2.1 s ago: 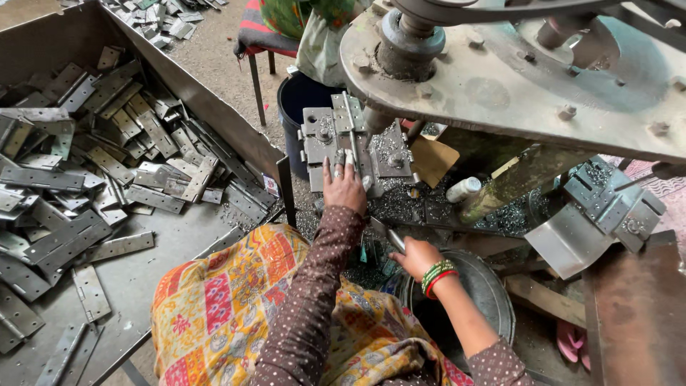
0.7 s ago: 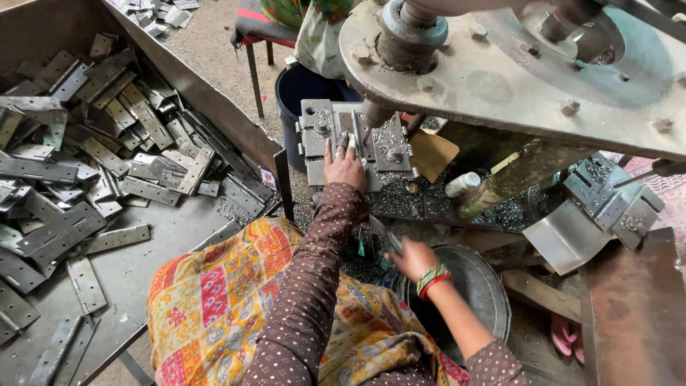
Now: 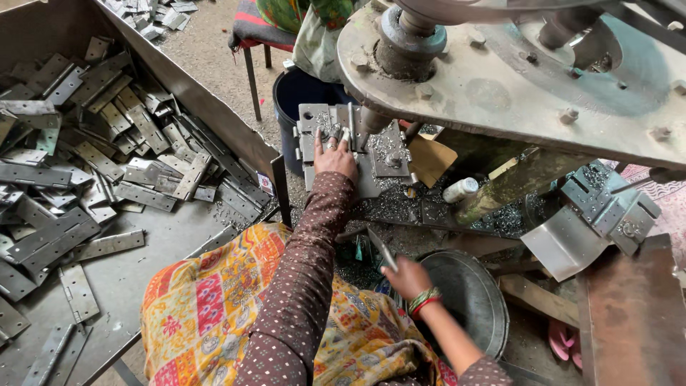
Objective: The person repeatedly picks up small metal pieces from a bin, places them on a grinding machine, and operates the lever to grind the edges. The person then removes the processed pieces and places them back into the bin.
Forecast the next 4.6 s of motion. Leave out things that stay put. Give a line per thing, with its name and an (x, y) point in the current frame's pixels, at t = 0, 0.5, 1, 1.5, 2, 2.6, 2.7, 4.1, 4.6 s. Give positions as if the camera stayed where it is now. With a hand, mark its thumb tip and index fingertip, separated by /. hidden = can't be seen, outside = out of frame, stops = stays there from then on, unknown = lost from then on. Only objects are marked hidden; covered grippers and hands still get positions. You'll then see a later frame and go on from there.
metal lever handle: (383, 250) (387, 239) (393, 243) (392, 241) (390, 242) (386, 237) (383, 241) (383, 257) (392, 233)
steel hinge: (350, 127) (351, 156) (382, 183) (339, 163) (354, 166) (353, 156) (351, 153) (352, 127) (347, 124)
left hand: (350, 161)/(348, 163) (354, 208)/(350, 201) (373, 195)/(369, 194) (330, 184)/(324, 162) (360, 194)/(349, 177) (353, 186)/(349, 175) (352, 178)/(349, 166) (349, 166)/(347, 164) (253, 170)/(241, 155)
right hand: (381, 269)/(396, 268) (396, 234)/(404, 229) (408, 230)/(415, 223) (405, 231)/(412, 226) (399, 235)/(408, 229) (386, 257)/(401, 252) (383, 259)/(399, 256) (383, 272)/(396, 269) (406, 242)/(414, 230)

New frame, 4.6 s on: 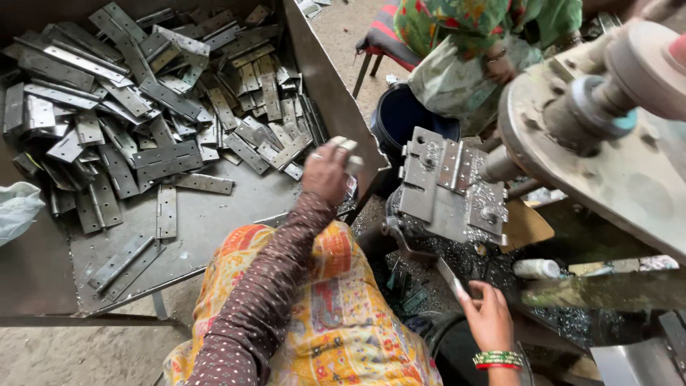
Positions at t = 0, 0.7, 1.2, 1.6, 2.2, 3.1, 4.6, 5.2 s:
metal lever handle: (451, 279) (449, 277) (444, 278) (445, 280) (443, 279) (442, 280) (423, 296) (453, 292)
steel hinge: (293, 151) (279, 130) (370, 140) (441, 212) (446, 201) (446, 196) (450, 164) (457, 235)
left hand: (351, 166)/(347, 149) (294, 148)/(294, 146) (353, 160)/(356, 146) (419, 235)/(421, 214) (434, 226)/(434, 209) (433, 226)/(432, 210) (428, 196)/(430, 195) (442, 249)/(444, 239)
right hand: (463, 294)/(475, 286) (456, 293)/(468, 287) (450, 288)/(465, 282) (446, 289)/(462, 283) (433, 297)/(453, 295) (435, 302)/(454, 303) (417, 310)/(430, 313) (473, 282)/(480, 281)

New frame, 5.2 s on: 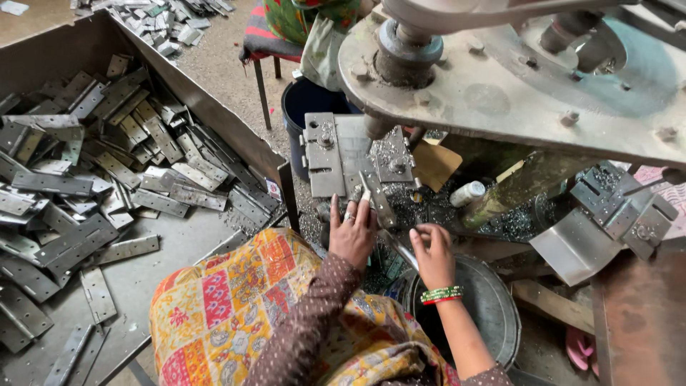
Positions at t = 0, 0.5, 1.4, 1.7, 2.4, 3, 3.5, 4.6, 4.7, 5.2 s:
metal lever handle: (400, 249) (395, 247) (401, 249) (387, 254) (388, 258) (386, 258) (391, 246) (398, 244) stops
steel hinge: (374, 198) (363, 182) (361, 178) (357, 173) (355, 159) (354, 146) (351, 136) stops
left hand: (370, 216)/(369, 206) (351, 190)/(344, 185) (365, 209)/(358, 192) (357, 196)/(352, 185) (353, 183)/(352, 167) (357, 175)/(354, 164) (353, 171)/(351, 170) (194, 193)/(165, 188) (188, 193)/(165, 192) (184, 202)/(166, 201)
right hand: (412, 232)/(419, 228) (420, 232)/(424, 228) (412, 235)/(420, 230) (390, 264)/(405, 249) (389, 275)/(402, 271) (387, 274)/(400, 273) (391, 268)/(408, 265) (406, 241)/(415, 235) stops

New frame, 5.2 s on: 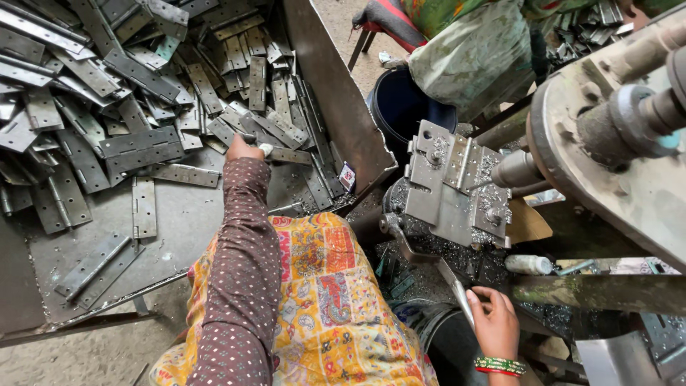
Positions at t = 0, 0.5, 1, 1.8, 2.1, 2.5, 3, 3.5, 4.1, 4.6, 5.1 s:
metal lever handle: (457, 288) (455, 287) (455, 285) (460, 291) (456, 286) (448, 284) (438, 284) (430, 291) (431, 287) (437, 285) (430, 289)
tarnished steel hinge: hidden hidden hidden (432, 219) (451, 216) (450, 202) (448, 202) (454, 188) (462, 171) (464, 155) (459, 159)
steel hinge: (286, 155) (292, 165) (297, 176) stops
left hand: (263, 150)/(246, 141) (281, 160)/(281, 155) (274, 156)/(275, 151) (409, 218)/(406, 190) (427, 245)/(433, 221) (437, 231)/(435, 216) (438, 231)/(438, 215) (437, 226)/(434, 213) (443, 210)/(439, 208) (442, 197)/(438, 197) (440, 194)/(434, 194)
right hand: (470, 294)/(478, 291) (468, 292)/(475, 290) (469, 290)/(476, 287) (465, 290)/(472, 288) (464, 290)/(471, 288) (452, 298)/(463, 293) (432, 305)/(451, 300) (423, 313)/(437, 312) (422, 310)/(438, 308) (427, 309)/(442, 318) (424, 308)/(438, 313)

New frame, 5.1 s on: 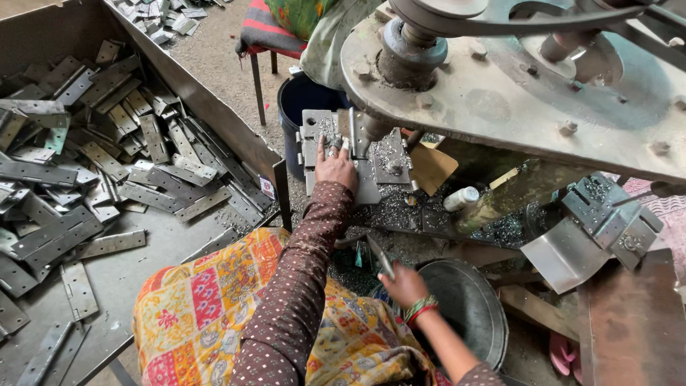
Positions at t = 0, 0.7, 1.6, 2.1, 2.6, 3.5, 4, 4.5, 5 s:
metal lever handle: (381, 256) (394, 249) (392, 248) (394, 250) (383, 254) (387, 245) (384, 254) (383, 257) (389, 242)
tarnished steel hinge: (352, 132) (369, 199) (336, 166) (362, 183) (359, 167) (357, 157) (356, 146) (356, 130) (351, 129)
left hand: (348, 169)/(346, 171) (364, 215)/(363, 203) (356, 173)/(352, 158) (361, 206)/(355, 186) (358, 196)/(352, 184) (354, 187)/(351, 178) (351, 187)/(352, 181) (356, 172)/(354, 165) (224, 181)/(218, 178)
right hand: (380, 275)/(396, 274) (402, 238)/(413, 230) (412, 237)/(420, 230) (411, 237)/(418, 231) (377, 275)/(394, 271) (386, 266)/(404, 259) (381, 275)/(395, 273) (382, 276)/(396, 273) (394, 252)/(404, 244)

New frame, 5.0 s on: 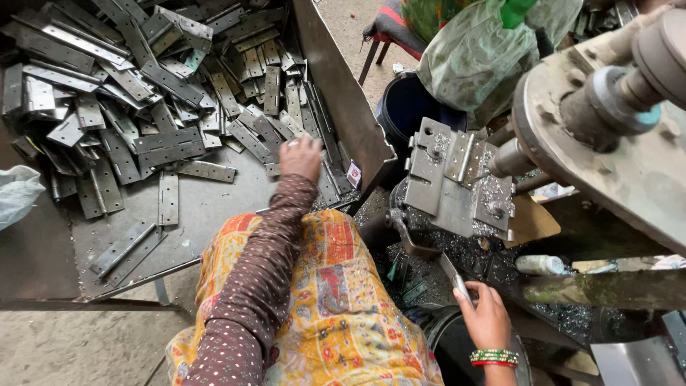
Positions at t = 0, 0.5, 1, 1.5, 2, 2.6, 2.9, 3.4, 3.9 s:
metal lever handle: (454, 278) (450, 276) (454, 277) (453, 275) (453, 277) (446, 275) (439, 277) (447, 272) (437, 285)
steel hinge: (281, 168) (294, 159) (297, 149) (381, 168) (440, 195) (454, 195) (455, 192) stops
left hand: (320, 153)/(315, 148) (297, 155)/(293, 153) (295, 150)/(295, 150) (368, 173)/(367, 149) (433, 229)/(431, 202) (449, 227)/(440, 215) (450, 223)/(439, 212) (439, 220)/(440, 202) (442, 214)/(440, 204)
right hand: (457, 290)/(468, 286) (454, 290)/(466, 285) (455, 288)/(468, 284) (455, 286)/(466, 281) (451, 287)/(463, 282) (438, 293)/(456, 290) (432, 297)/(446, 300) (439, 293)/(459, 292) (430, 301)/(446, 303)

